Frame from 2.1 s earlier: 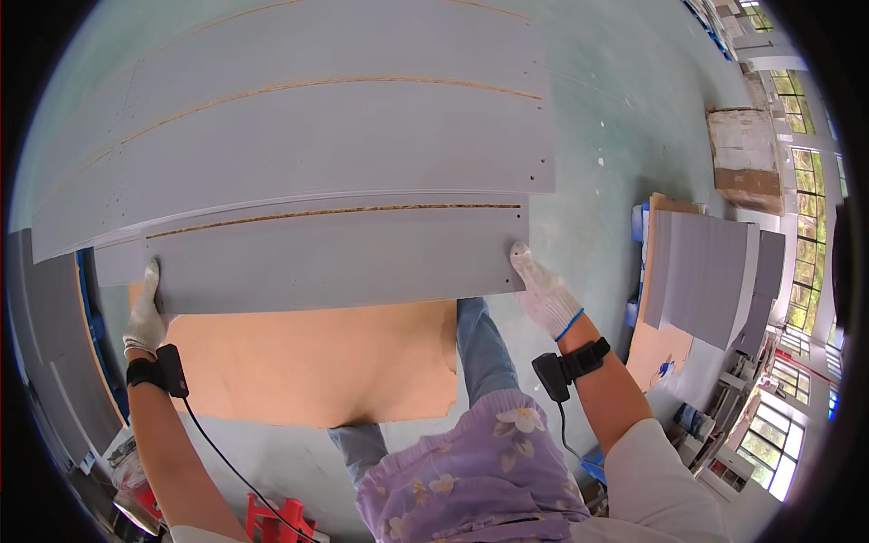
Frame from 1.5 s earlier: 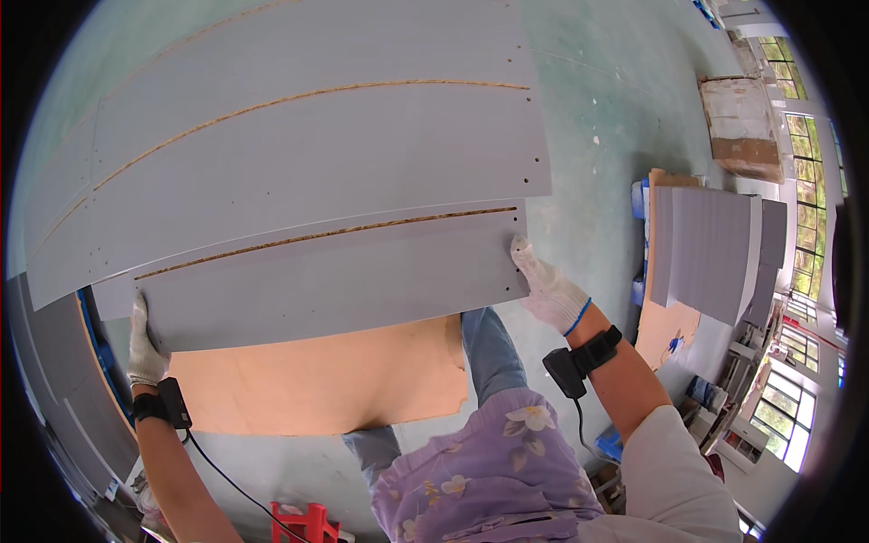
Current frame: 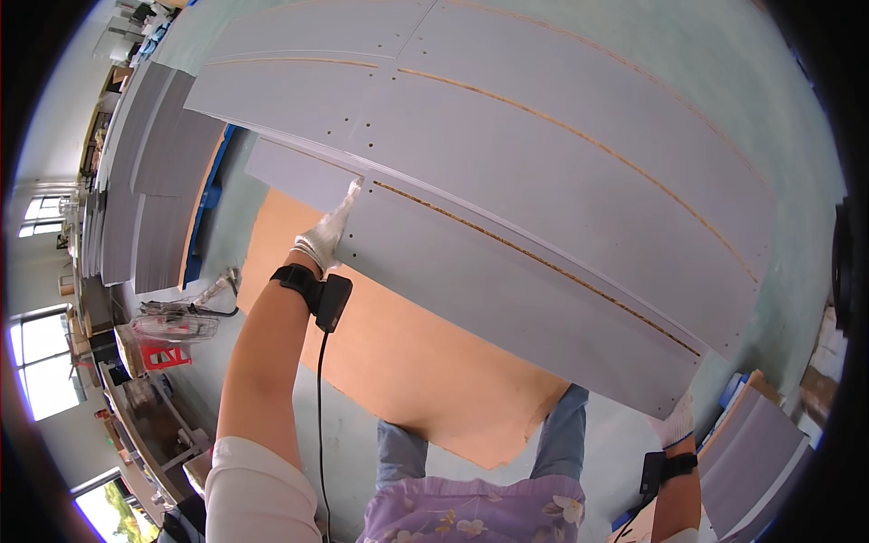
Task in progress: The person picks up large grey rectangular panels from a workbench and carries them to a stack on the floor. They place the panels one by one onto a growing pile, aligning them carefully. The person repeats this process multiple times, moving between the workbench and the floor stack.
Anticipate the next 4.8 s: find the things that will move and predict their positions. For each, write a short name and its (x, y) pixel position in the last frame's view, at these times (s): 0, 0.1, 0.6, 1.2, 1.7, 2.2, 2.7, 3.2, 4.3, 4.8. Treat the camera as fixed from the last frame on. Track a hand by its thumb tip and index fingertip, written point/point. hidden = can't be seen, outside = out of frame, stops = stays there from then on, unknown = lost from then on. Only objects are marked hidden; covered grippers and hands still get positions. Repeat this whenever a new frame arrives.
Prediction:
bundle of long grey panels: (536, 292) (540, 291) (536, 299) (533, 293) (529, 291) (522, 302) (519, 294) (529, 290) (531, 303) (527, 286)
left hand: (357, 187)/(362, 202) (357, 187)/(354, 204) (375, 198)/(378, 215) (355, 200)/(369, 214) (339, 225)/(365, 220) (403, 260)/(427, 255) (457, 276)/(464, 267) (451, 271)/(469, 266) (363, 204)/(350, 215) (382, 198)/(373, 219)
right hand: (655, 395)/(664, 374) (649, 395)/(662, 372) (646, 379)/(659, 356) (659, 369)/(646, 354) (647, 366)/(635, 349) (614, 362)/(613, 347) (552, 363)/(546, 358) (560, 379)/(555, 374) (651, 382)/(661, 361) (657, 392)/(680, 365)

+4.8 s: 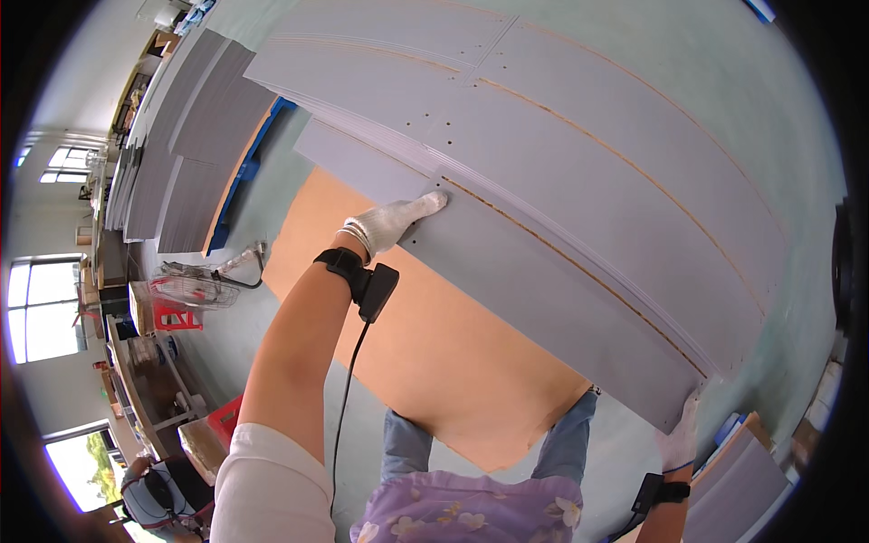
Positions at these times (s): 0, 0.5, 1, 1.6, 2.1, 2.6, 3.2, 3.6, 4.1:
bundle of long grey panels: (565, 299) (556, 299) (565, 305) (465, 313) (508, 309) (462, 326) (443, 313) (465, 301) (450, 346)
left hand: (449, 197)/(429, 214) (442, 197)/(427, 214) (437, 192)/(427, 207) (398, 213)/(411, 211) (530, 254)/(512, 257) (414, 216)/(436, 218) (432, 198)/(435, 204) (431, 197)/(437, 208) (432, 192)/(433, 211)
right hand: (663, 415)/(687, 392) (665, 418)/(692, 390) (661, 424)/(692, 390) (665, 419)/(707, 384) (723, 375)/(710, 388) (694, 392)/(723, 374) (687, 394)/(699, 378) (667, 405)/(697, 384) (656, 406)/(683, 380)

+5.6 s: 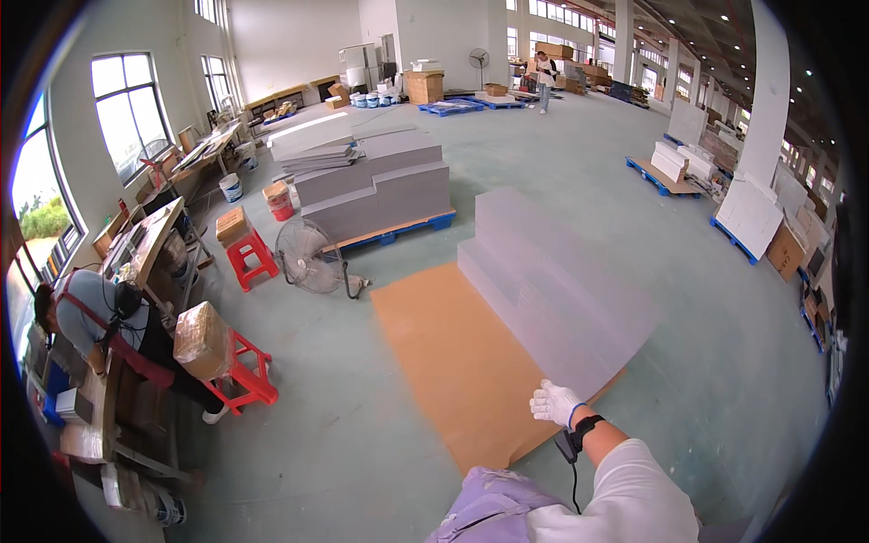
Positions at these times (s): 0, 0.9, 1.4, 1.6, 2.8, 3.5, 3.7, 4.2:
bundle of long grey panels: hidden (68, 406) (68, 406) (68, 406) (68, 408) (73, 426) (75, 438) (77, 458)
left hand: outside outside outside (130, 531)/(137, 532) (82, 413)/(93, 428) (84, 451)/(93, 456) (85, 471)/(96, 475) unknown
right hand: (544, 380)/(535, 397) (262, 388)/(267, 398) (150, 439)/(159, 448) (132, 426)/(139, 434) (88, 400)/(94, 400) (90, 427)/(98, 434) (84, 436)/(94, 443) (87, 463)/(98, 467)

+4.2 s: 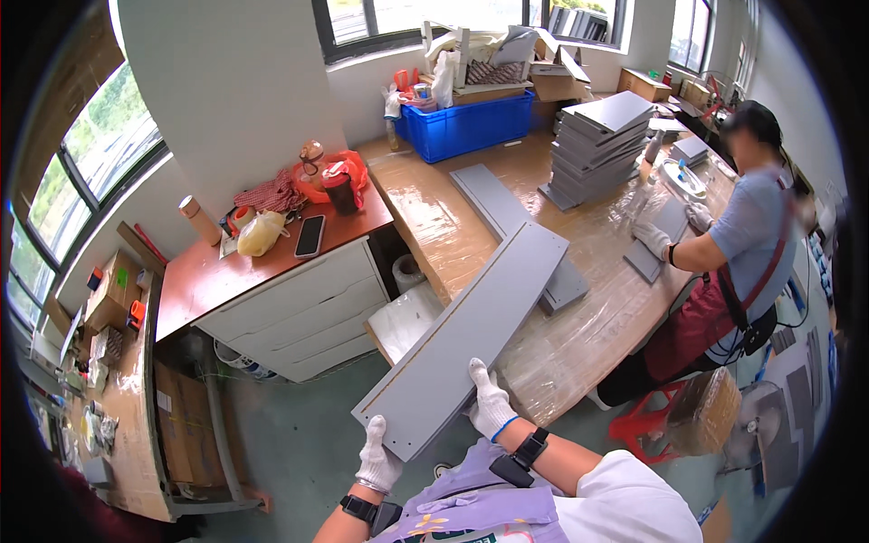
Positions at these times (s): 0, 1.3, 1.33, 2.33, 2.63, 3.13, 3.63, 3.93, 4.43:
bundle of long grey panels: (464, 337) (472, 309) (472, 311) outside outside outside hidden hidden hidden
left hand: (375, 419)/(389, 410) (335, 388)/(353, 391) (334, 386)/(352, 389) (479, 446)/(474, 441) (553, 532)/(544, 525) outside unknown
right hand: (474, 361)/(475, 364) (530, 237)/(529, 251) (530, 239)/(528, 252) outside outside unknown

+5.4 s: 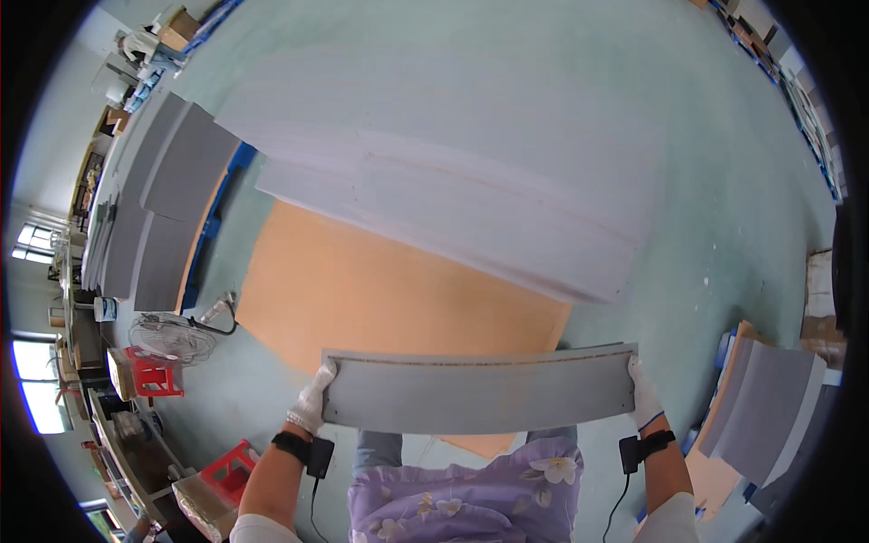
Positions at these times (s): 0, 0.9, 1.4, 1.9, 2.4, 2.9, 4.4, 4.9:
bundle of long grey panels: (482, 394) (472, 301) hidden hidden hidden hidden (473, 304) (480, 304)
left hand: (327, 365)/(338, 360) (390, 253)/(391, 262) (380, 252)/(383, 260) (369, 248)/(369, 253) (347, 261)/(350, 263) (398, 277)/(393, 265) (362, 231)/(361, 245) (371, 232)/(372, 244)
right hand: (634, 358)/(616, 360) (589, 327)/(581, 331) (577, 339)/(575, 340) (585, 344)/(578, 345) (572, 348)/(559, 342) (574, 343)/(565, 339) (548, 319)/(549, 328) (549, 319)/(549, 328)

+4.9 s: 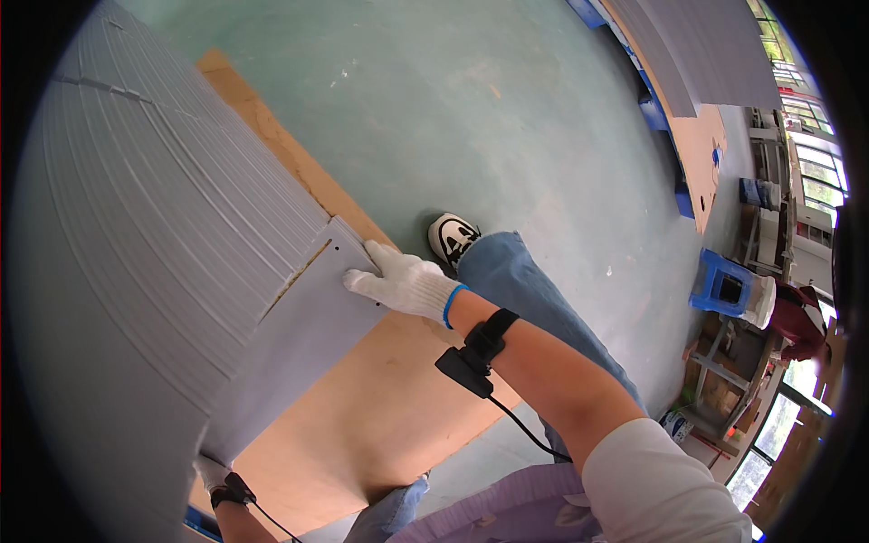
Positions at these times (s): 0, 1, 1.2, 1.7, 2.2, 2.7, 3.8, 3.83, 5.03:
bundle of long grey panels: (291, 348) (335, 310) (328, 330) (314, 378) (293, 375) (277, 341) (288, 346) (288, 345) (269, 359)
left hand: (177, 439)/(196, 425) (181, 443)/(196, 424) (185, 442)/(199, 423) (215, 438)/(225, 427) (189, 442)/(204, 426) (178, 445)/(195, 428) unknown
right hand: (350, 278)/(373, 262) (359, 275)/(383, 267) (359, 271)/(379, 244) (371, 251)/(375, 237) (350, 278)/(378, 254) (338, 283)/(364, 257) (342, 282)/(368, 254) (342, 282)/(368, 254) (425, 208)/(418, 213)

